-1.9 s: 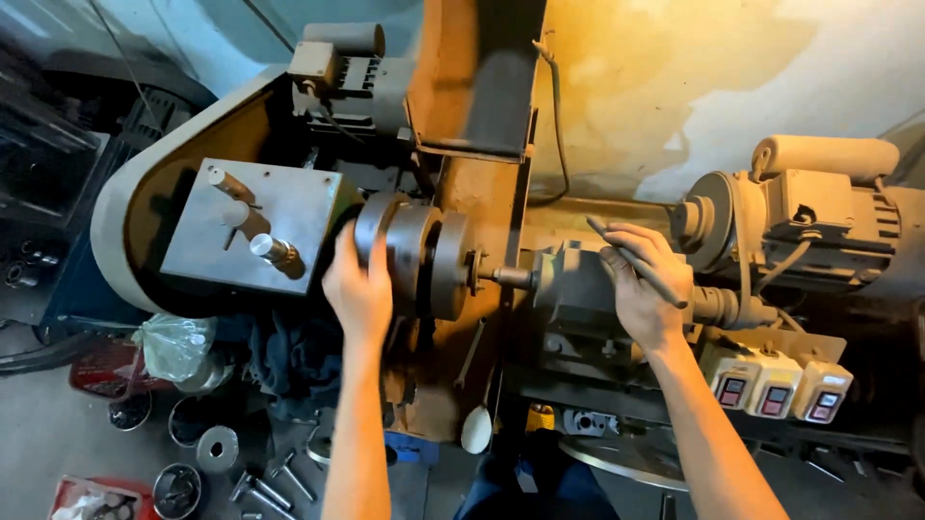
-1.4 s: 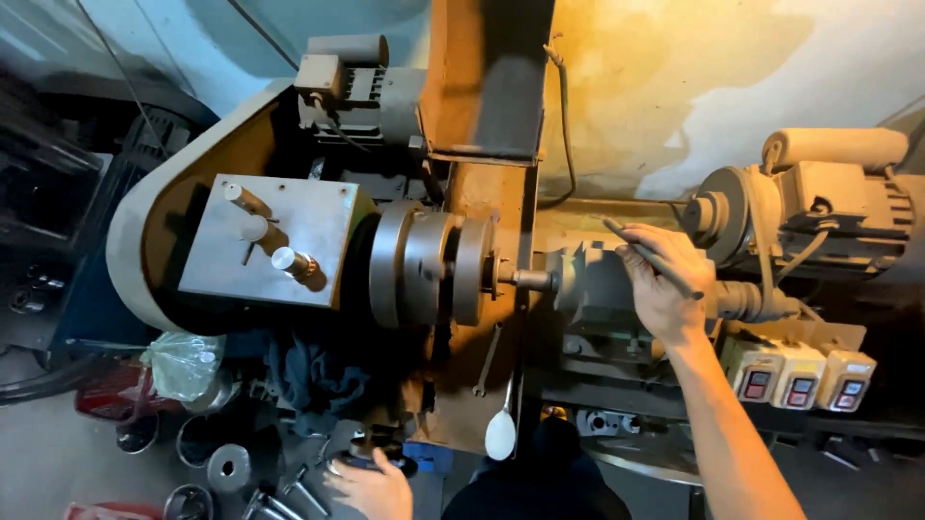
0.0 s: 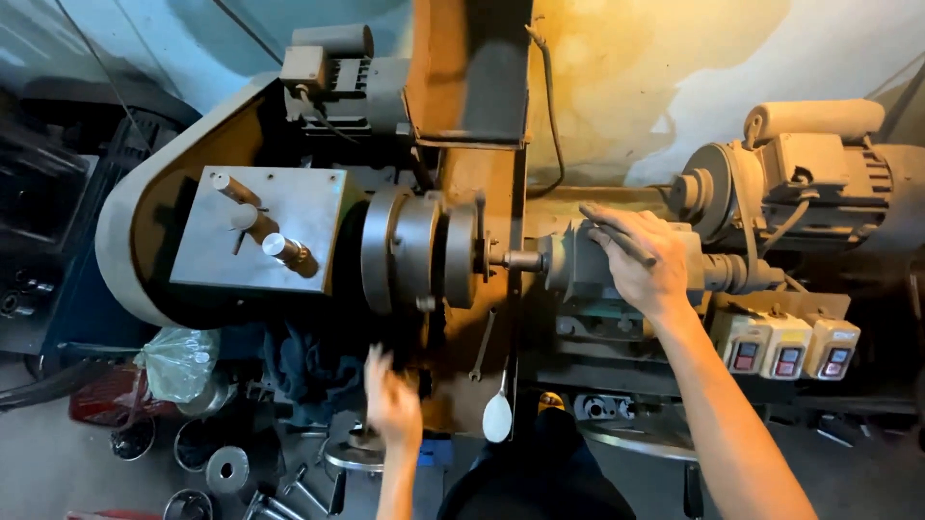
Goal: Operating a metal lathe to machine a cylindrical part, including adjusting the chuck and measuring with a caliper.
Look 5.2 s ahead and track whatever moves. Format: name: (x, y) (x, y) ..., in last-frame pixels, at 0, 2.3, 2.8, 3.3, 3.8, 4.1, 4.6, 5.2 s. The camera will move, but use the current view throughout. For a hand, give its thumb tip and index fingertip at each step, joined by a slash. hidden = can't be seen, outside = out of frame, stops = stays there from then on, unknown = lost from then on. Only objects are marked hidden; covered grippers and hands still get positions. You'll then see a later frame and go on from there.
round steel lathe chuck: (416, 251) (399, 282) (428, 249) (417, 257) (415, 249) stops
dark metal rod: (619, 237) (628, 193) (629, 231) (616, 235) stops
small handwheel with black crank handle: (357, 458) (357, 458) (357, 458) (357, 458) (357, 458) (379, 452) (348, 448) (348, 448)
left hand: (388, 376)/(388, 355) (363, 310)/(351, 297) (402, 198)/(384, 204) (394, 202)/(373, 194) (375, 352)/(366, 338) (347, 427)/(328, 438) (387, 233)/(379, 224) (387, 320)/(371, 302)
right hand: (590, 231)/(590, 215) (551, 180)/(550, 173) (604, 222)/(603, 221) (598, 218)/(592, 216) (596, 215)/(595, 212) (596, 221)/(592, 207) (596, 217)/(595, 213) (599, 222)/(599, 213)

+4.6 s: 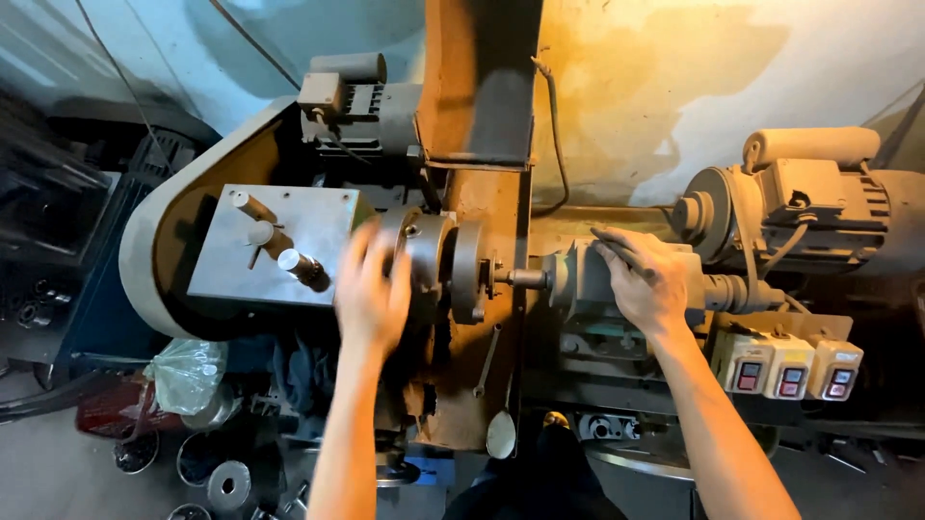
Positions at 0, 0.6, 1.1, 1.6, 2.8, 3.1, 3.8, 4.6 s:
left hand: (400, 253)/(392, 243) (396, 336)/(381, 319) (329, 449)/(312, 451) (428, 205)/(405, 202) (271, 419)/(272, 404) (428, 205)/(405, 200) (369, 426)/(355, 420) (414, 223)/(398, 217)

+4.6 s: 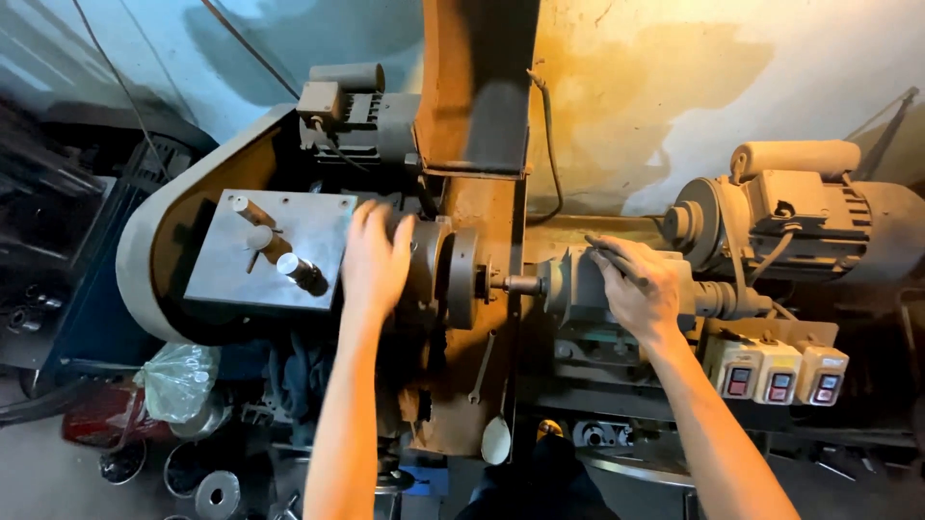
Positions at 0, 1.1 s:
left hand: (406, 231)/(389, 225) (314, 450)/(308, 452)

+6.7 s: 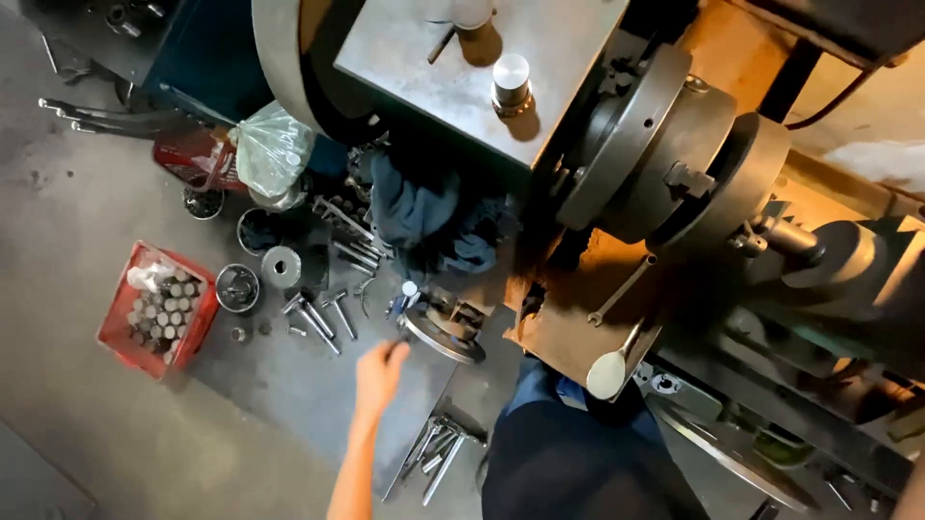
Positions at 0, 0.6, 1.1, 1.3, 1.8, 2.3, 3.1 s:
dark metal rod: hidden hidden (920, 208) (918, 208) outside outside outside
small handwheel with black crank handle: (441, 337) (448, 326) (448, 329) (449, 331) (448, 336) (651, 410) (651, 410)
left hand: (412, 346)/(411, 347) (466, 369)/(459, 366) (430, 321)/(418, 323) (424, 323)/(417, 326) (419, 317)/(413, 327) (686, 74)/(652, 21) (602, 198)/(577, 156)

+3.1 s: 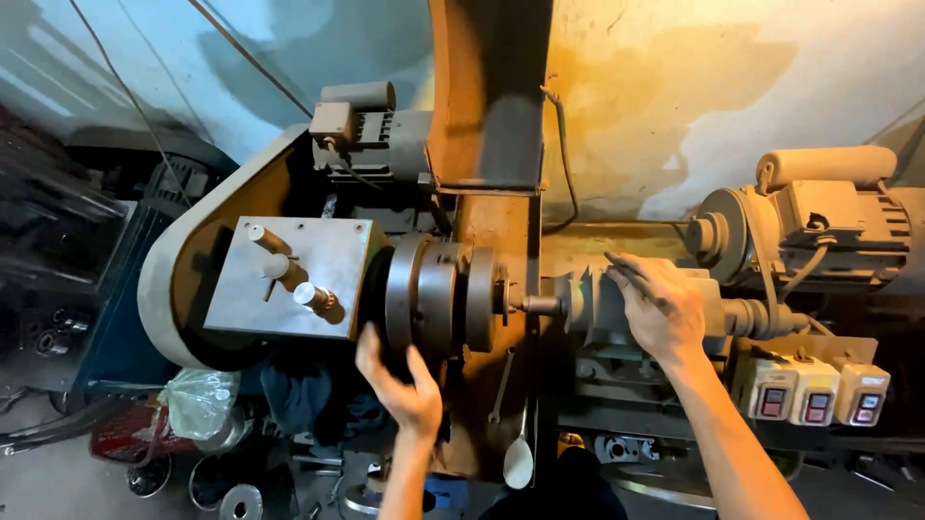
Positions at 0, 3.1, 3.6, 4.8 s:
round steel lathe chuck: (439, 298) (463, 291) (463, 291) hidden
small handwheel with black crank handle: (370, 501) (389, 497) (393, 504) (387, 496)
left hand: (409, 346)/(372, 332) (375, 490)/(356, 500) (367, 496)/(364, 506) (479, 303)/(460, 281)
right hand: (612, 269)/(614, 266) (637, 273)/(627, 261) (631, 275)/(615, 260) unknown

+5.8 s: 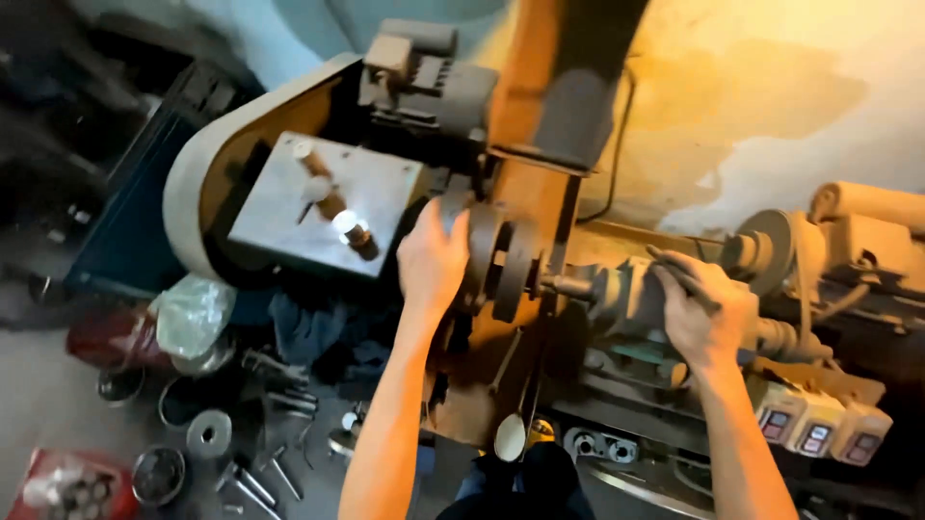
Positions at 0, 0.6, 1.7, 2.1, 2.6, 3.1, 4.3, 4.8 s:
round steel lathe chuck: (480, 257) (463, 259) (469, 270) (469, 270) (469, 270) (472, 260) (495, 273) (495, 273)
small handwheel with black crank handle: (347, 445) (347, 445) (369, 481) (374, 481) (401, 460) (401, 460) (401, 460) (382, 480)
left hand: (463, 217)/(445, 206) (480, 195)/(449, 188) (342, 465)/(329, 475) (339, 459)/(335, 475) (470, 297)/(463, 271) (465, 222)/(445, 209) (356, 430)/(342, 427) (353, 464)/(325, 473)
right hand: (662, 265)/(660, 259) (650, 259)/(652, 260) (656, 286)/(661, 276) (657, 279)/(661, 269) (652, 275)/(657, 270) (662, 267)/(666, 264) (618, 288)/(616, 283) unknown

